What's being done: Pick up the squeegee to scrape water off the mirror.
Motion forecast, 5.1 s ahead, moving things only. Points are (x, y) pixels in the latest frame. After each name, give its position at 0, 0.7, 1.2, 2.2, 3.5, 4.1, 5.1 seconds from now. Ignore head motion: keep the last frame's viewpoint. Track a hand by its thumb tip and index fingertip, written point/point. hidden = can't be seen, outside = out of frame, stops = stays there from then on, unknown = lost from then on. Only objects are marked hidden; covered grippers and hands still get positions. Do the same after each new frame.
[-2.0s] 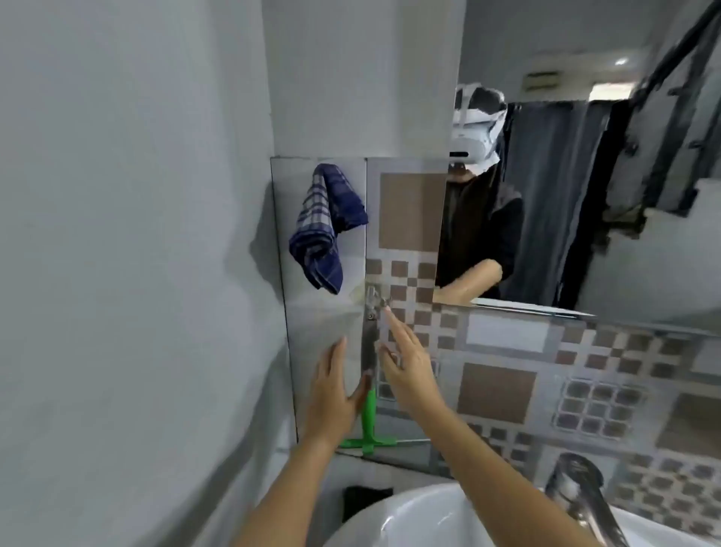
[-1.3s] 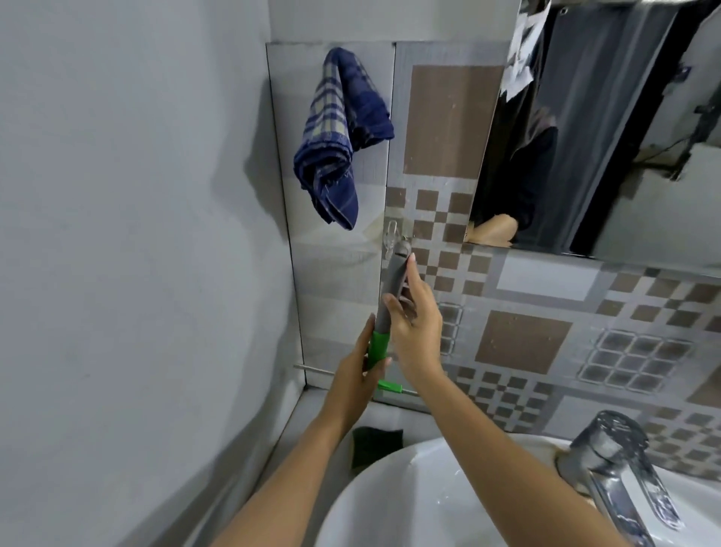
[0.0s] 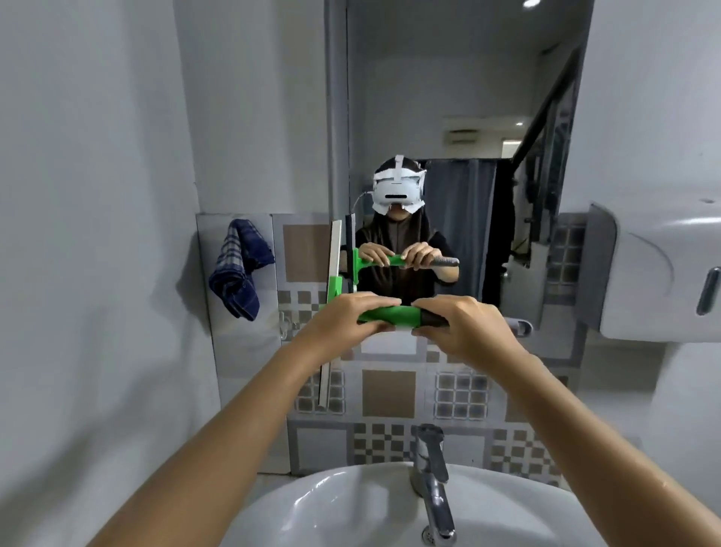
green and grey squeegee: (389, 316) (392, 31) (380, 10) (404, 34) (522, 64) (441, 97) (434, 137)
left hand: (389, 323)/(400, 294) (340, 158)/(310, 131) (367, 207)/(332, 168) (366, 209)/(331, 169) (371, 207)/(339, 168) (370, 209)/(338, 169) (383, 227)/(350, 201)
right hand: (413, 327)/(410, 305) (432, 61)/(422, 22) (410, 33)/(400, 2) (436, 53)/(429, 23) (514, 99)/(535, 77) (426, 133)/(460, 109) (451, 174)/(452, 130)

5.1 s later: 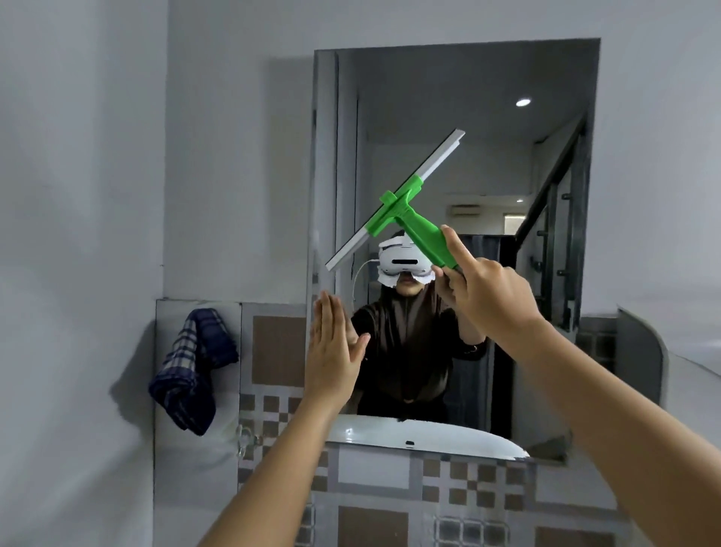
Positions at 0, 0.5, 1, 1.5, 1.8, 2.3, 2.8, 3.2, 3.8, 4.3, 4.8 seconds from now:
green and grey squeegee: (425, 235) (506, 263) (505, 296) (460, 325) (416, 310) (364, 325) (397, 336) (441, 329) (512, 353) (520, 419) (494, 441)
left hand: (368, 329)/(331, 295) (365, 334)/(332, 293) (367, 337)/(332, 293) (356, 380)/(331, 312) (352, 400)/(333, 333) (357, 420)/(328, 359) (357, 423)/(318, 385) (344, 410)/(319, 374) (346, 278)/(324, 253) (349, 286)/(328, 252) (349, 300)/(332, 259)
right hand: (448, 273)/(448, 225) (527, 305)/(530, 259) (502, 343)/(527, 301) (434, 353)/(474, 333) (392, 335)/(433, 319) (362, 368)/(389, 331) (420, 385)/(417, 343) (490, 374)/(470, 329) (548, 402)/(541, 352) (523, 473)/(549, 428) (471, 477)/(504, 449)

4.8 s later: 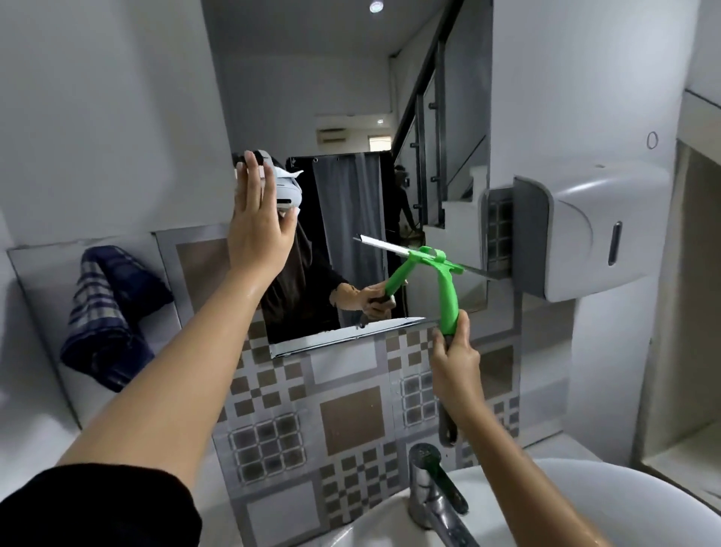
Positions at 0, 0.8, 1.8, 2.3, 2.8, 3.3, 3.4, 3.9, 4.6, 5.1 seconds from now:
green and grey squeegee: (448, 299) (353, 334) (410, 337) (451, 352) (475, 378) (460, 363) (452, 358) (311, 382) (225, 444) (207, 522)
left hand: (292, 206)/(264, 160) (290, 251)/(268, 209) (306, 289)/(276, 257) (316, 308)/(284, 277) (328, 322)/(297, 287) (442, 347)/(438, 314) (443, 354)/(445, 324) (296, 404)/(293, 374) (220, 487)/(201, 444) (224, 535)/(191, 494)
right hand: (437, 331)/(455, 303) (369, 375)/(381, 328) (445, 385)/(435, 338) (469, 390)/(472, 351) (492, 415)/(497, 380) (489, 405)/(478, 358) (482, 390)/(466, 342) (348, 383)/(336, 353) (224, 427)/(251, 366) (200, 502)/(206, 437)

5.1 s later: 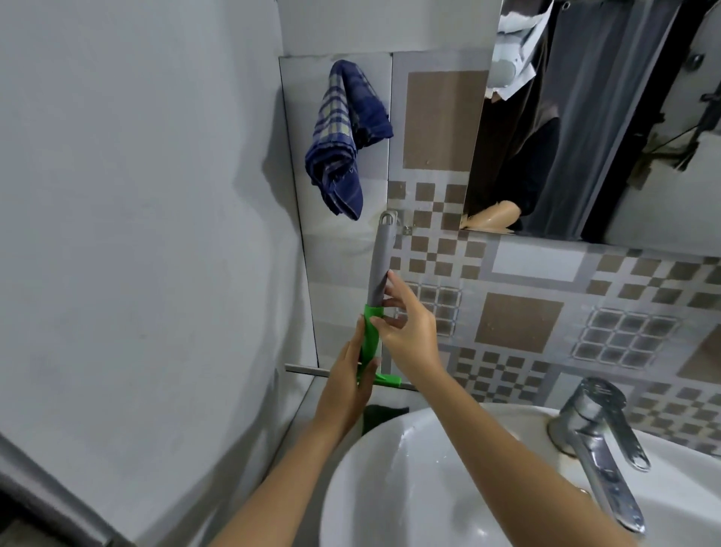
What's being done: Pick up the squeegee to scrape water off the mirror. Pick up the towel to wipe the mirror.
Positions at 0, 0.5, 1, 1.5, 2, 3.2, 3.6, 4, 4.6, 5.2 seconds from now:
green and grey squeegee: (370, 337) (377, 350) (383, 341) stops
blue plaid towel: (344, 136) (344, 136) (344, 136) (344, 136) (348, 143) (476, 223) (552, 246) (601, 273) (656, 102) outside
left hand: (383, 352)/(367, 312) (392, 362)/(378, 323) (386, 349)/(377, 316) (315, 119)/(305, 98) (350, 106)/(335, 46) (510, 194)/(537, 129) (557, 210)/(579, 155) (585, 214)/(581, 175) (619, 26)/outside outside
right hand: (372, 320)/(386, 274) (380, 333)/(392, 292) (385, 328)/(394, 291) (381, 161)/(380, 147) (375, 84)/(363, 84) (527, 197)/(536, 151) (613, 190)/(626, 151) (670, 228)/(677, 187) outside outside

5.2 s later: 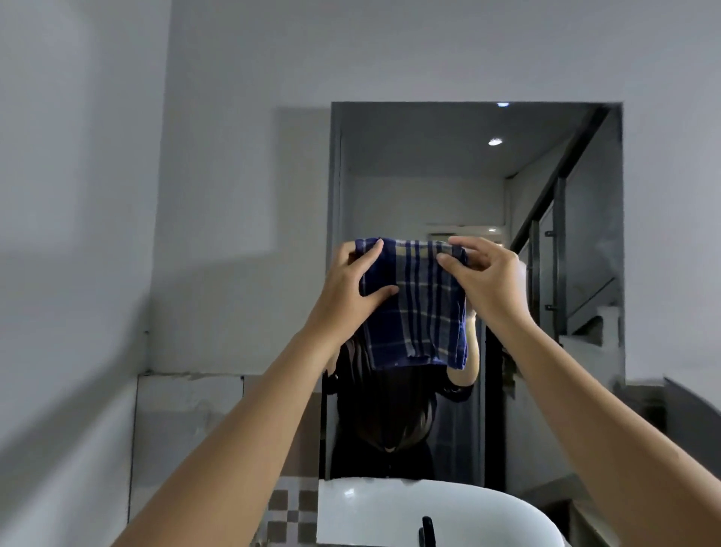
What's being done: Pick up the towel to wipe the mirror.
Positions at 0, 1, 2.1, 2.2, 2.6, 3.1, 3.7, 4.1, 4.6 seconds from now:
blue plaid towel: (413, 302) (429, 306) (561, 225) (534, 240) (405, 292) (580, 325) (429, 428) (534, 467) (477, 493)
left hand: (396, 284)/(380, 237) (364, 309)/(343, 263) (369, 330)/(337, 285) (371, 342)/(339, 293) (377, 392)/(348, 347) (372, 245)/(359, 210) (385, 291)/(368, 240) (385, 349)/(375, 294) (374, 393)/(368, 344)
right hand: (441, 252)/(450, 235) (402, 287)/(432, 245) (530, 197)/(575, 174) (504, 211)/(549, 189) (375, 317)/(363, 274) (538, 300)/(576, 268) (390, 451)/(380, 401) (497, 431)/(539, 418) (448, 523)/(440, 471)

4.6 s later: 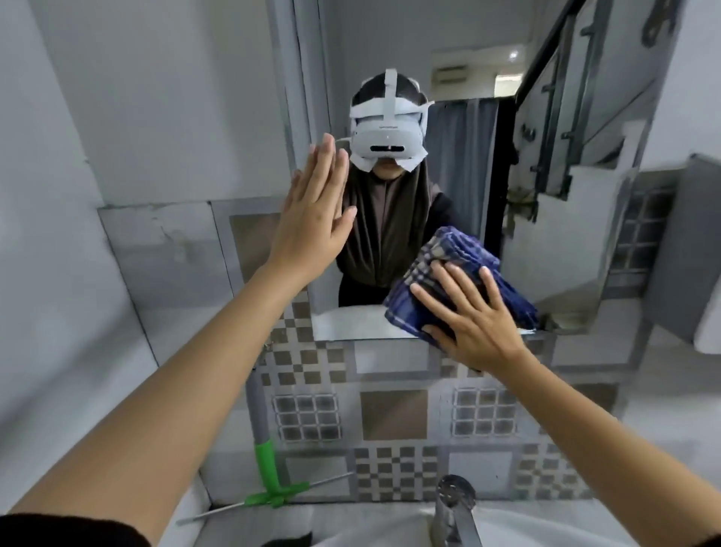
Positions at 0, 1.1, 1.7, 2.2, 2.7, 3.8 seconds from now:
blue plaid towel: (458, 291) (341, 311) (260, 429) (296, 467) (205, 330) (162, 282)
left hand: (352, 205)/(340, 148) (288, 274)/(293, 277) (260, 338)/(277, 337) (274, 436)/(266, 410) (165, 293)/(166, 275) (143, 248)/(152, 230)
right hand: (431, 318)/(424, 276) (310, 307)/(338, 273) (289, 367)/(269, 353) (279, 373)/(279, 377) (242, 267)/(242, 266) (166, 246)/(170, 230)

